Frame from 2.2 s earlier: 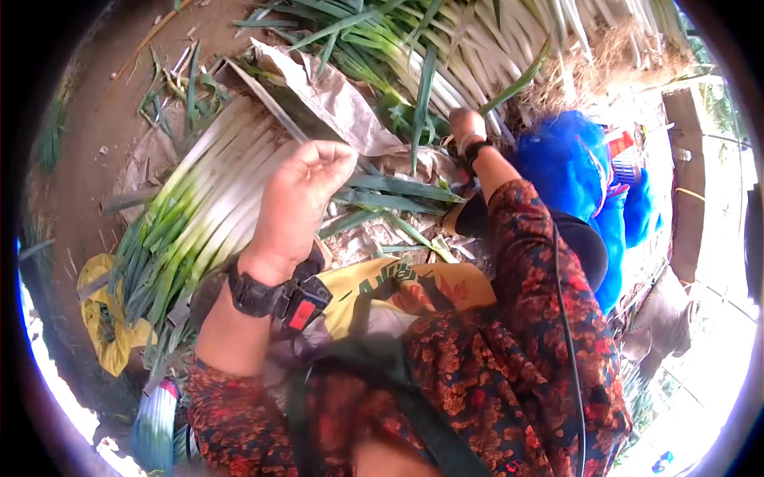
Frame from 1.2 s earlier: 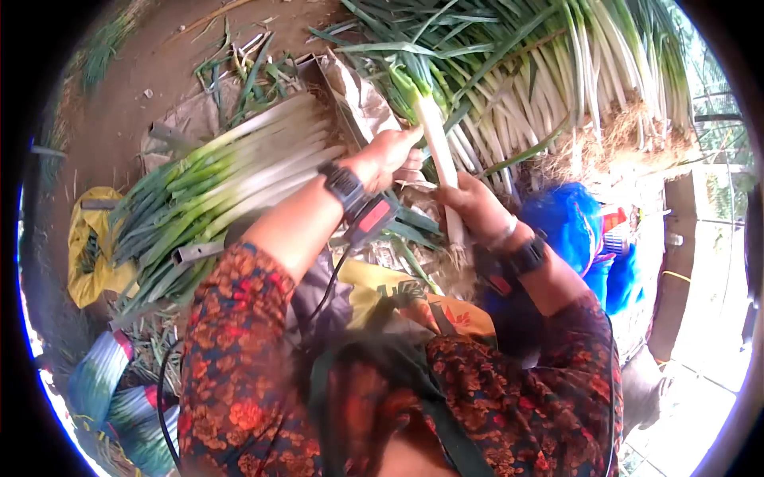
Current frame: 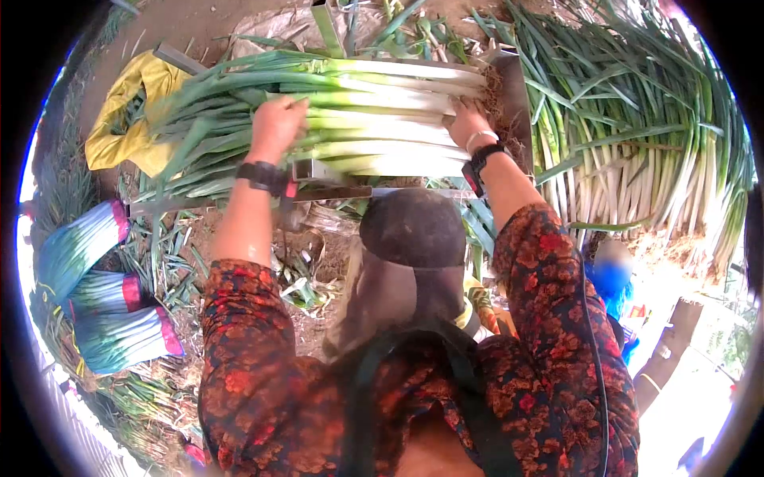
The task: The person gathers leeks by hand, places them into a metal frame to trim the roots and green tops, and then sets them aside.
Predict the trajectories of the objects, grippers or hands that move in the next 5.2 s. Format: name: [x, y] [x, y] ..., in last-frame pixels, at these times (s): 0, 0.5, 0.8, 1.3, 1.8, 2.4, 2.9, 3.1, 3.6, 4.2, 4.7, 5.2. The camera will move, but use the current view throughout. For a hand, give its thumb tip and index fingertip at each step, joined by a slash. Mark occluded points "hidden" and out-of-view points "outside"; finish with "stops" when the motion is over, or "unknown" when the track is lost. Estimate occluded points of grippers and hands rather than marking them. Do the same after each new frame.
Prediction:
bunch of leeks: [352, 117] [375, 113] [405, 110] hidden hidden hidden hidden hidden hidden hidden hidden hidden
bunch of leeks: hidden hidden hidden [634, 194] [615, 164] [649, 287] [581, 137] [263, 30] [361, 77] [364, 71] [352, 73] [352, 73]
left hand: [310, 104]/[304, 112] [328, 107]/[332, 87] [321, 59]/[323, 50] [595, 209]/[594, 206] [594, 186]/[593, 181] [602, 221]/[640, 217] [553, 82]/[563, 88] [193, 14]/outside [326, 85]/[332, 62] [309, 54]/[316, 23] [590, 225]/[596, 215] [589, 189]/[585, 188]
right hand: [440, 117]/[452, 92] [433, 113]/[454, 94] [445, 154]/[453, 134] [560, 207]/[563, 210] [567, 201]/[574, 198] [618, 323]/[638, 296] [588, 241]/[620, 206] [414, 105]/[429, 50] [438, 95]/[445, 74] [448, 112]/[448, 97] [560, 192]/[557, 190] [540, 191]/[542, 193]

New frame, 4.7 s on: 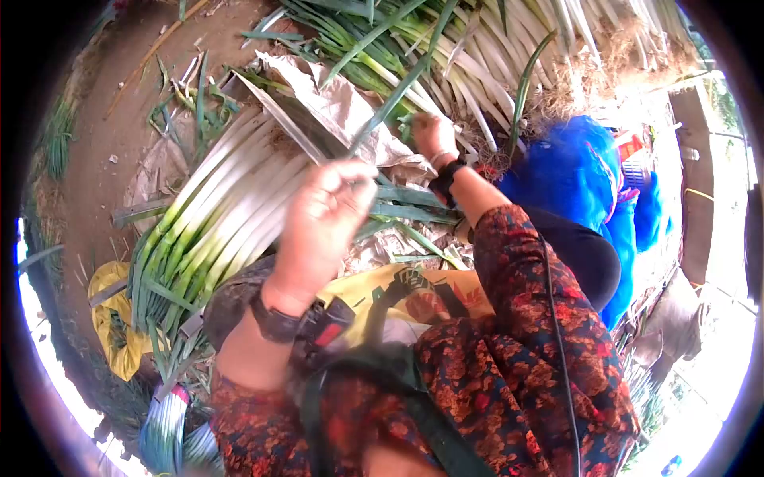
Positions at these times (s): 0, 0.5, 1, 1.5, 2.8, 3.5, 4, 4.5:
pair of leeks: [384, 83] [391, 84] [339, 148] [258, 128] [170, 274] [179, 239] [174, 299] hidden
left hand: [371, 198]/[372, 176] [351, 145]/[357, 142] [358, 102]/[374, 125] [311, 122]/[330, 90] [165, 275]/[158, 269] [186, 253]/[179, 241] [106, 275]/[100, 243] [356, 159]/[353, 150]
right hand: [414, 120]/[414, 119] [413, 125]/[421, 123] [386, 242]/[393, 228] [472, 208]/[437, 229] [252, 168]/[241, 155] [255, 177]/[251, 159] [364, 228]/[358, 218] [481, 80]/[482, 70]

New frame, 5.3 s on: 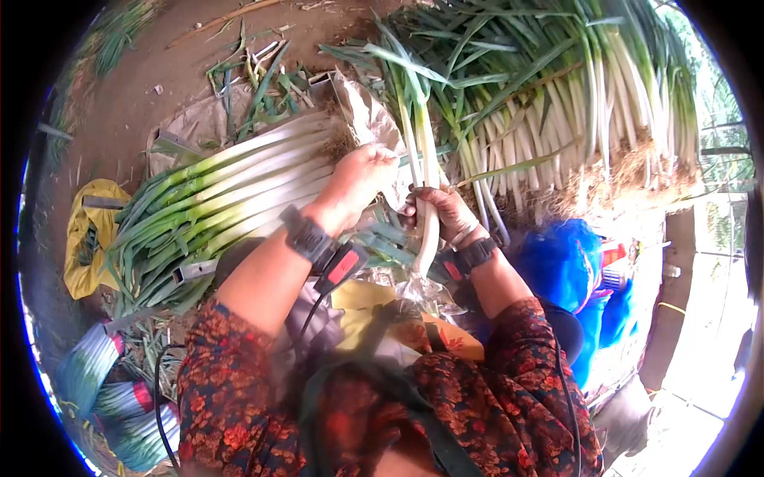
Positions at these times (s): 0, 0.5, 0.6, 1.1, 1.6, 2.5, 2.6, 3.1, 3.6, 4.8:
single leek: [426, 143] [410, 183] [401, 186] [196, 154] [198, 157] [223, 155] [224, 154] [223, 157] [226, 148] [178, 179]
single leek: hidden hidden hidden hidden hidden hidden hidden hidden [455, 116] [133, 209]
left hand: [398, 160]/[399, 162] [406, 141]/[410, 146] [399, 131]/[404, 143] [134, 174]/[149, 151] [171, 172]/[159, 168] [195, 165]/[189, 165] [198, 164]/[193, 163] [195, 170]/[189, 165] [200, 171]/[189, 167] [119, 235]/[105, 219]
right hand: [421, 189]/[412, 190] [420, 316]/[423, 291] [422, 348]/[412, 323] [345, 263]/[351, 239] [296, 119]/[291, 106] [280, 120]/[273, 103] [282, 90]/[283, 78] [417, 180]/[426, 175] [500, 175]/[505, 177] [277, 197]/[271, 176]

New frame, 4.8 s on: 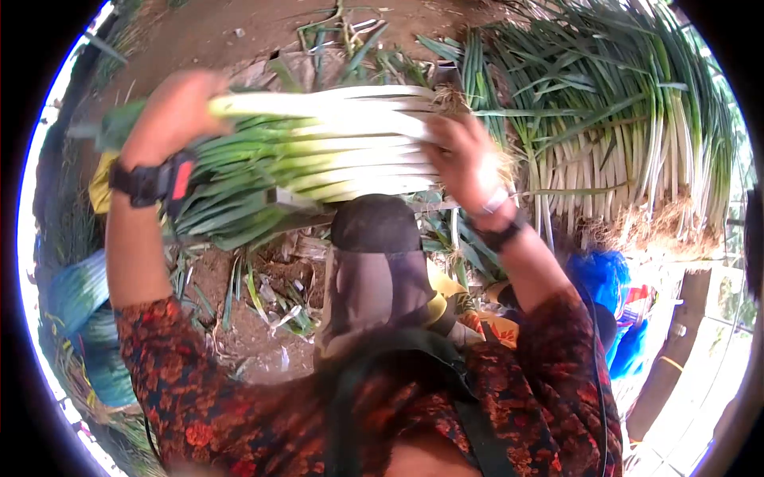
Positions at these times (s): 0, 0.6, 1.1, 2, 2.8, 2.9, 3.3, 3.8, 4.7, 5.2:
single leek: [257, 104] [320, 99] [325, 95] [325, 95] hidden hidden hidden hidden hidden hidden
pair of leeks: hidden hidden [563, 173] [540, 173] [547, 206] [543, 196] [537, 191] [551, 200] [271, 177] [285, 202]
left hand: [227, 125]/[213, 102] [285, 104]/[282, 95] [343, 68]/[335, 60] [537, 193]/[541, 177] [539, 170]/[536, 173] [532, 148]/[533, 156] [540, 159]/[540, 159] [546, 132]/[545, 136] [243, 181]/[235, 164] [264, 188]/[266, 187]
right hand: [428, 146]/[433, 125] [407, 90]/[408, 82] [482, 152]/[485, 140] [536, 219]/[542, 216] [536, 278]/[524, 253] [542, 300]/[526, 289] [526, 262]/[523, 253] [519, 380]/[526, 360] [424, 151]/[413, 133] [427, 171]/[433, 167]

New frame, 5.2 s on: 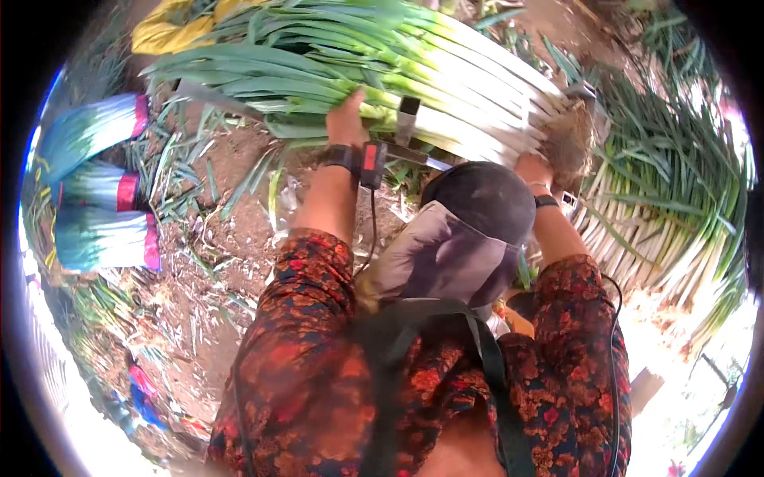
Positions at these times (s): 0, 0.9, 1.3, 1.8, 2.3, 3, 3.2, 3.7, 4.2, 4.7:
pair of leeks: [388, 117] [418, 115] [523, 164] hidden hidden hidden hidden hidden hidden hidden
small bunch of leeks: [576, 159] [576, 159] [576, 159] [559, 159] [575, 200] [630, 200] [631, 202] [617, 177] [625, 161] [616, 168]
left hand: [367, 91]/[364, 91] [371, 93]/[371, 84] outside [635, 179]/[634, 165] [632, 184]/[632, 176] [636, 185]/[632, 182] [659, 206]/[641, 210] [660, 195]/[658, 184] [656, 179]/[657, 169] [648, 172]/[642, 172]
right hand: [521, 163]/[525, 161] [521, 166]/[524, 165] [473, 241]/[474, 224] [500, 219]/[502, 220] [547, 246]/[548, 250] [627, 251]/[621, 240] [624, 279]/[623, 266] [613, 289]/[609, 261] [606, 279]/[605, 277] [591, 261]/[601, 257]

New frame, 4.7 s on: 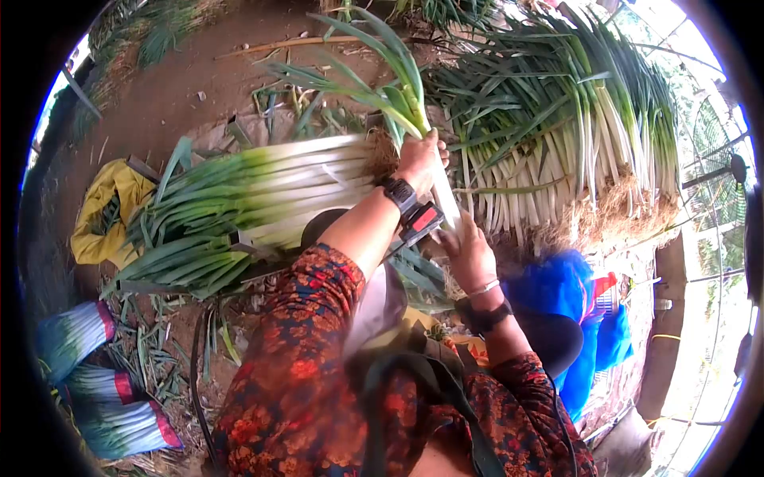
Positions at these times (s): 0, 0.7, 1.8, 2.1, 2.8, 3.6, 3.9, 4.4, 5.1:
small bunch of leeks: [430, 149] [456, 197] [259, 208] [250, 210] hidden hidden hidden hidden hidden
left hand: [435, 129]/[435, 133] [397, 94]/[419, 95] [249, 196]/[247, 181] [254, 214]/[249, 209] [181, 201]/[176, 200] [218, 153]/[218, 148] [229, 152]/[227, 152] [166, 200]/[166, 201] [320, 112]/[331, 93]
right hand: [444, 236]/[459, 224] [471, 332]/[477, 309] [355, 195]/[350, 183] [368, 211]/[357, 185] [356, 208]/[352, 176] [354, 203]/[352, 178] [312, 151]/[324, 123] [306, 164]/[320, 131] [378, 138]/[378, 127]

